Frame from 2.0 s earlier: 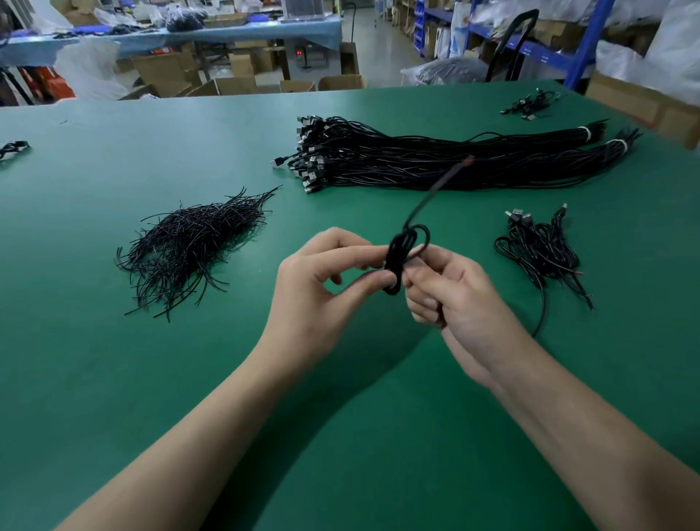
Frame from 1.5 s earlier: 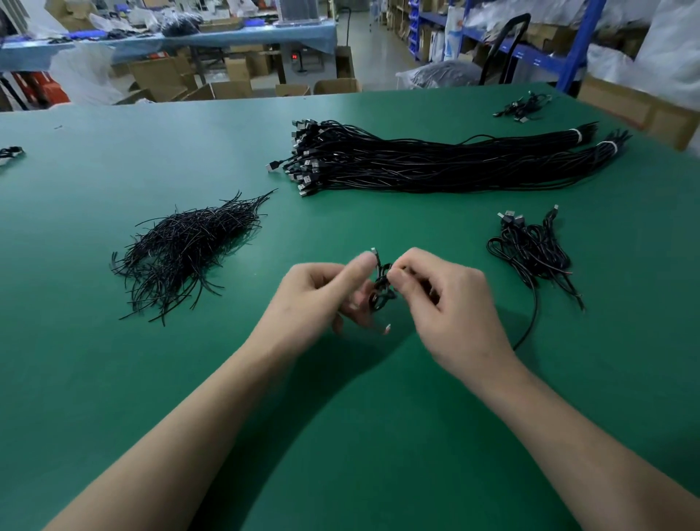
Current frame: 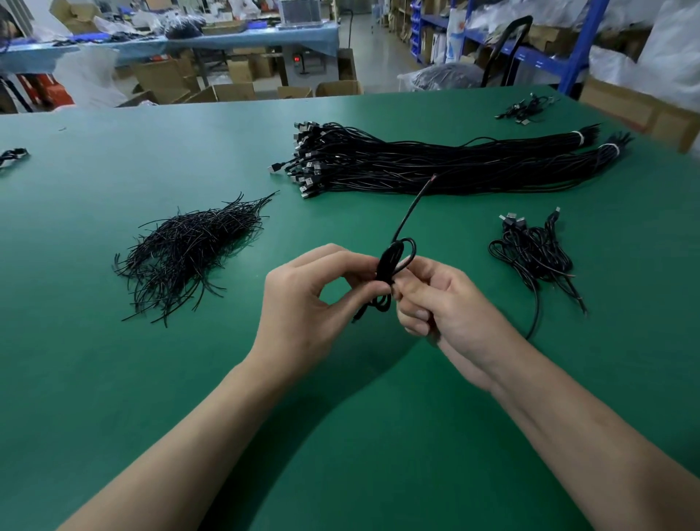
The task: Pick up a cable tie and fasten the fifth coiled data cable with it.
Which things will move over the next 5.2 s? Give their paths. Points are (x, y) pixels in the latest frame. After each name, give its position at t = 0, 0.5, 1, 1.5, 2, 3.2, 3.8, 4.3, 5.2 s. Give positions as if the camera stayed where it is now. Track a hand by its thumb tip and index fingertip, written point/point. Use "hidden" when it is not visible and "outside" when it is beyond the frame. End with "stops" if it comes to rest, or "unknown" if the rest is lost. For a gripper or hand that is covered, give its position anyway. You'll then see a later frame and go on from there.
black USB data cable: (388, 270) (380, 284) (383, 293) (395, 274) (387, 269) (383, 289) (403, 300) (407, 260) (550, 244)
left hand: (385, 281)/(381, 269) (366, 257)/(384, 299) (385, 280)/(378, 275) (363, 256)/(374, 272) (390, 285)/(387, 270) (387, 277)/(381, 275) (385, 282)/(393, 273) (404, 242)/(405, 249) (330, 196)/(328, 194)
right hand: (390, 276)/(390, 288) (392, 267)/(402, 291) (394, 273)/(396, 300) (406, 256)/(407, 286) (397, 264)/(387, 285) (395, 271)/(391, 294) (395, 290)/(389, 299) (409, 255)/(400, 280) (531, 213)/(576, 239)

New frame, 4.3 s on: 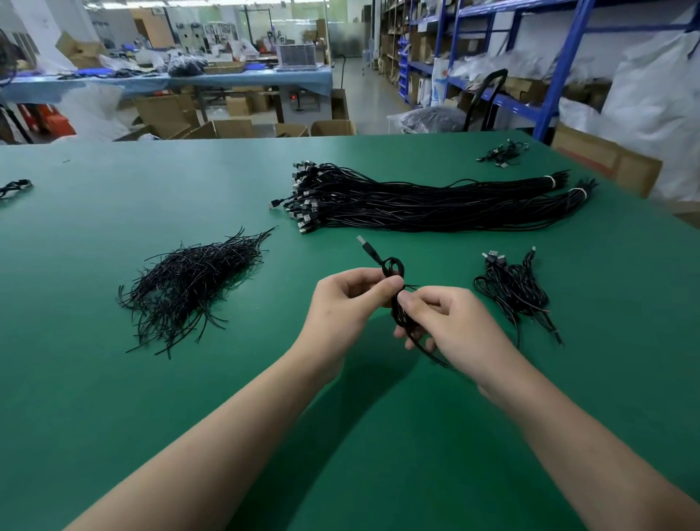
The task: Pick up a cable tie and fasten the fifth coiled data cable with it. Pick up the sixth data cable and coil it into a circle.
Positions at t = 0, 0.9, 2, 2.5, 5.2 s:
black USB data cable: (399, 298) (528, 282) (519, 283) stops
pair of black USB cables: hidden hidden (386, 232) (395, 241) (427, 230)
left hand: (396, 281)/(397, 287) (326, 233)/(325, 230) (364, 258)/(373, 261) (350, 288)/(360, 290) (346, 269)/(365, 282)
right hand: (401, 292)/(393, 315) (509, 252)/(549, 277) (393, 216)/(371, 230) (398, 224)/(383, 237) (395, 197)/(364, 187)

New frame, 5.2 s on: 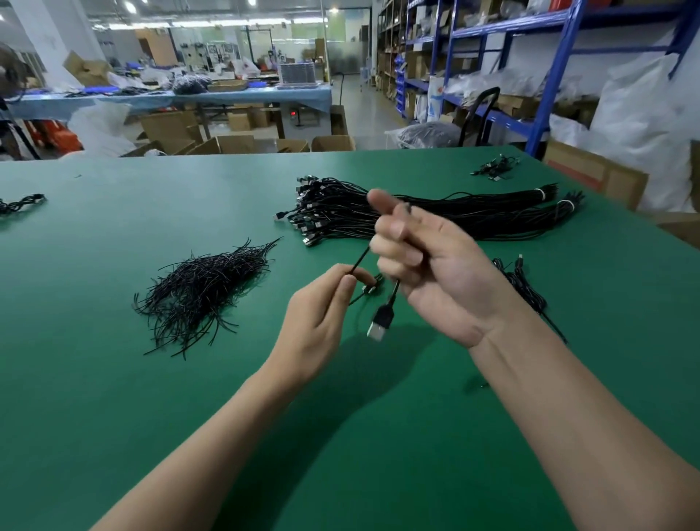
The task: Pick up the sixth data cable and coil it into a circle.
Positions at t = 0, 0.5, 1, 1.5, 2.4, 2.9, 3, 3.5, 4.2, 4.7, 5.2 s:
black USB data cable: (377, 246) (406, 271) (382, 300) (424, 271) (402, 271) (399, 266) (388, 273) (391, 315) (374, 330) (379, 340) (391, 347)
left hand: (349, 274)/(366, 286) (383, 314)/(390, 311) (386, 289)/(366, 287) (396, 307)/(414, 317) (374, 274)/(384, 299) (396, 297)/(387, 300) (392, 292)/(384, 302) (378, 296)/(374, 285) (374, 318)/(367, 321) (364, 310)/(359, 314) (367, 311)/(362, 313)
right hand: (393, 209)/(365, 201) (397, 236)/(371, 244) (379, 263)/(356, 327) (423, 227)/(397, 240) (408, 237)/(399, 256) (391, 251)/(381, 276) (382, 271)/(386, 301) (381, 298)/(374, 336) (378, 317)/(380, 342) (380, 315)/(368, 335) (380, 324)/(379, 361)

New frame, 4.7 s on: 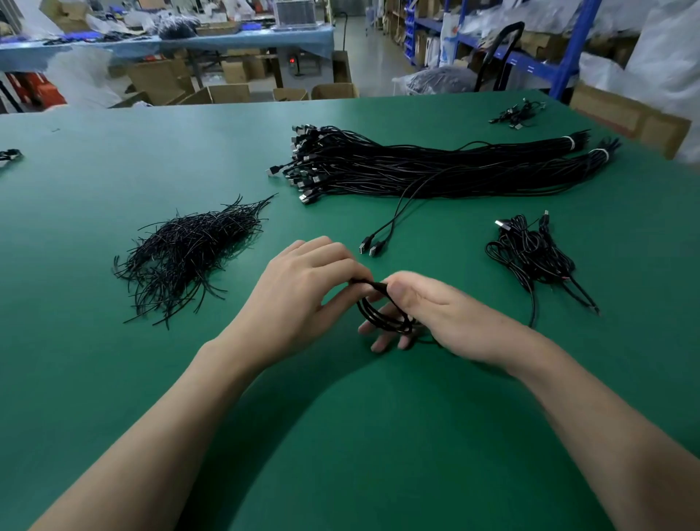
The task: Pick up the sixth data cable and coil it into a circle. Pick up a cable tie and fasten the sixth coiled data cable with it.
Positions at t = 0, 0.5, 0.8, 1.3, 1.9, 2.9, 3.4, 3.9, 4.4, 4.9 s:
black USB data cable: (385, 310) (399, 318) (396, 321) (379, 302) (381, 321) (377, 258) (398, 285) stops
left hand: (368, 276)/(362, 280) (371, 277)/(365, 278) (373, 278)/(364, 281) (368, 288)/(361, 286) (387, 313)/(357, 332) (363, 257)/(367, 292) (391, 275)/(401, 322) (278, 232)/(281, 228) (209, 240)/(215, 230) (218, 191)/(220, 189)
right hand: (387, 281)/(372, 303) (387, 292)/(385, 334) (387, 295)/(364, 338) (377, 307)/(405, 333) (371, 333)/(405, 335) (393, 273)/(375, 283) (401, 268)/(388, 305) (397, 272)/(384, 293) (389, 279)/(377, 302) (388, 278)/(378, 301)

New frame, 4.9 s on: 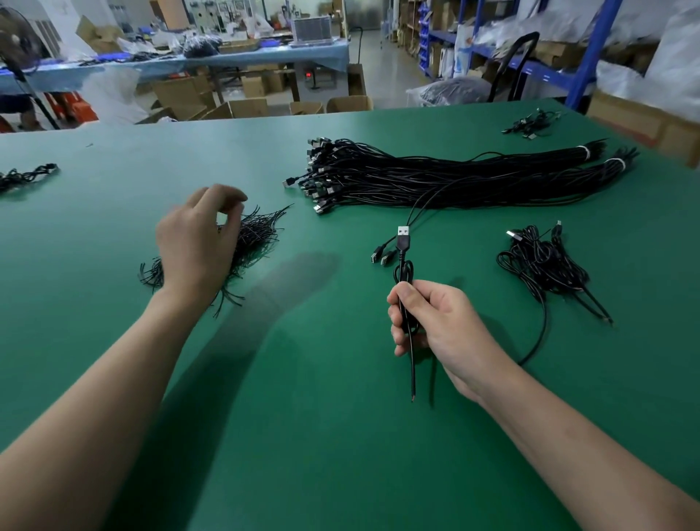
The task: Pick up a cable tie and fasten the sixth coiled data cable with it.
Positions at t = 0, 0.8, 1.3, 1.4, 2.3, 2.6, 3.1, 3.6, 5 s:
black USB data cable: (407, 298) (421, 289) (403, 301) (405, 299) (408, 295) (404, 296) (401, 304) (393, 307) (382, 304)
thin black twist tie: (240, 210) (393, 280) (390, 303) (387, 303) (410, 283) (414, 283) (411, 287) (405, 284) (392, 280)
left hand: (237, 202)/(238, 201) (374, 283)/(371, 274) (386, 311)/(392, 297) (378, 307)/(386, 293) (378, 309)/(390, 299) (385, 311)/(398, 301) (390, 311)/(401, 304) (391, 317)/(389, 305) (373, 283)/(365, 310)
right hand: (397, 286)/(387, 308) (417, 274)/(400, 292) (394, 292)/(389, 314) (399, 289)/(391, 311) (404, 286)/(412, 318) (403, 299)/(413, 322) (392, 314)/(386, 319) (381, 318)/(368, 320) (378, 307)/(364, 330)

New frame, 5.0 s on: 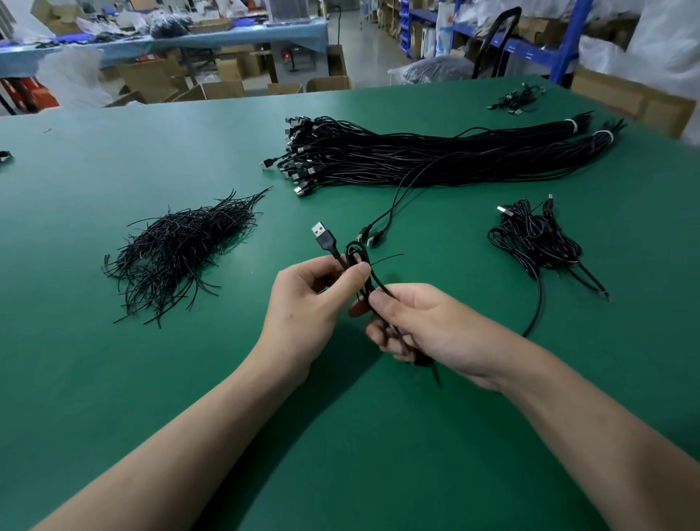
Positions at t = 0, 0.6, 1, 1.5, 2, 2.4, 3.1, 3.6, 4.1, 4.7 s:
black USB data cable: (372, 287) (377, 290) (381, 283) (377, 290) (380, 286) (375, 302) (368, 282) (358, 276) (364, 286) (367, 287)
thin black twist tie: (382, 261) (393, 272) (398, 270) (393, 274) (395, 272) (391, 297) (380, 270) (371, 266) (375, 279) (381, 280)
left hand: (362, 264)/(354, 294) (371, 272)/(379, 292) (363, 272)/(383, 281) (369, 289)/(380, 287) (372, 283)/(387, 271) (381, 316)/(385, 302) (368, 270)/(378, 283) (361, 262)/(376, 274) (369, 274)/(381, 289) (375, 282)/(378, 282)
right hand: (368, 290)/(353, 315) (350, 303)/(361, 317) (368, 290)/(385, 319) (357, 303)/(383, 331) (362, 298)/(389, 326) (359, 330)/(390, 347) (365, 287)/(358, 314) (376, 281)/(374, 277) (377, 275)/(388, 283) (378, 280)/(381, 292)

